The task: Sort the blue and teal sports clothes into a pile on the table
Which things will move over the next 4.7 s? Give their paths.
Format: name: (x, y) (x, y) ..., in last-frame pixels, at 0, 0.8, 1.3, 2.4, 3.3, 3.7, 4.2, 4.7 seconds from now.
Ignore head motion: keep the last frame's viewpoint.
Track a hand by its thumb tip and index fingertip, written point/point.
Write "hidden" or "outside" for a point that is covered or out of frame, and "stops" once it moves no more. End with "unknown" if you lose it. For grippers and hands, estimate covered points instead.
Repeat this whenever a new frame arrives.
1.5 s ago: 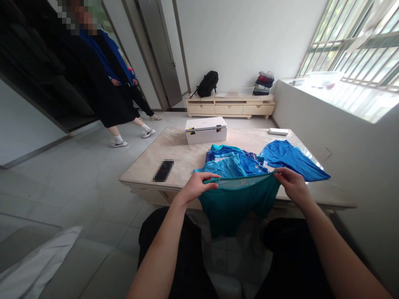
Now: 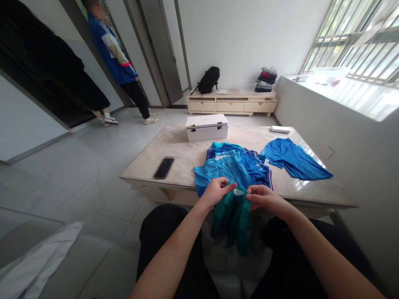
teal sports shirt: (233, 216) (231, 217) (232, 217) (238, 204) (233, 213) (234, 211) (248, 209) (253, 222)
left hand: (237, 183)/(228, 189) (242, 194)/(243, 195) (244, 196)/(243, 195) (225, 176)/(226, 178) (241, 191)/(241, 192) (237, 190)/(237, 189) (238, 177)/(239, 178) (257, 132)/(252, 125)
right hand: (248, 195)/(250, 197) (245, 194)/(245, 197) (248, 189)/(246, 195) (249, 187)/(248, 181) (238, 213)/(237, 205) (251, 202)/(256, 200) (266, 199)/(278, 199) (320, 156)/(311, 130)

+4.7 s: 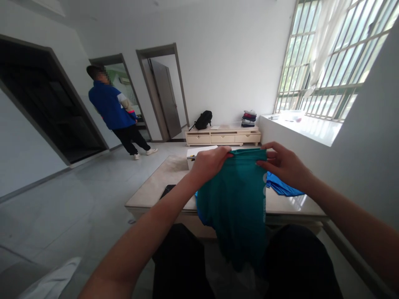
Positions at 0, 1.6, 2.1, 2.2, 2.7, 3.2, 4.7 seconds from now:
teal sports shirt: (236, 203) (252, 216) (250, 220) (249, 194) (252, 130) (222, 198) (204, 183)
left hand: (231, 155)/(230, 152) (234, 220)/(232, 197) (213, 191)/(217, 194) (212, 163)/(215, 165) (216, 155)/(211, 147) (201, 221)/(199, 222) (184, 164)/(189, 164)
right hand: (257, 164)/(257, 153) (260, 193)/(258, 192) (261, 175)/(261, 176) (259, 142)/(259, 144) (282, 119)/(277, 111) (257, 214)/(247, 210) (208, 163)/(211, 165)

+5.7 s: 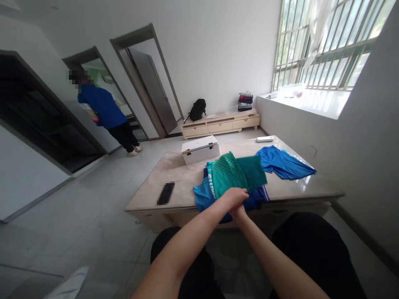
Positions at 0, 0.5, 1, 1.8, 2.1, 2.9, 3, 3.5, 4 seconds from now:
teal sports shirt: (233, 174) (235, 185) (234, 189) stops
left hand: (253, 195)/(251, 188) (222, 211)/(224, 199) (223, 212)/(220, 209) (219, 190)/(216, 181) (221, 189)/(216, 181) unknown
right hand: (225, 185)/(222, 186) (234, 205)/(231, 204) (236, 219)/(241, 226) (233, 184)/(232, 174) (233, 184)/(232, 174) unknown

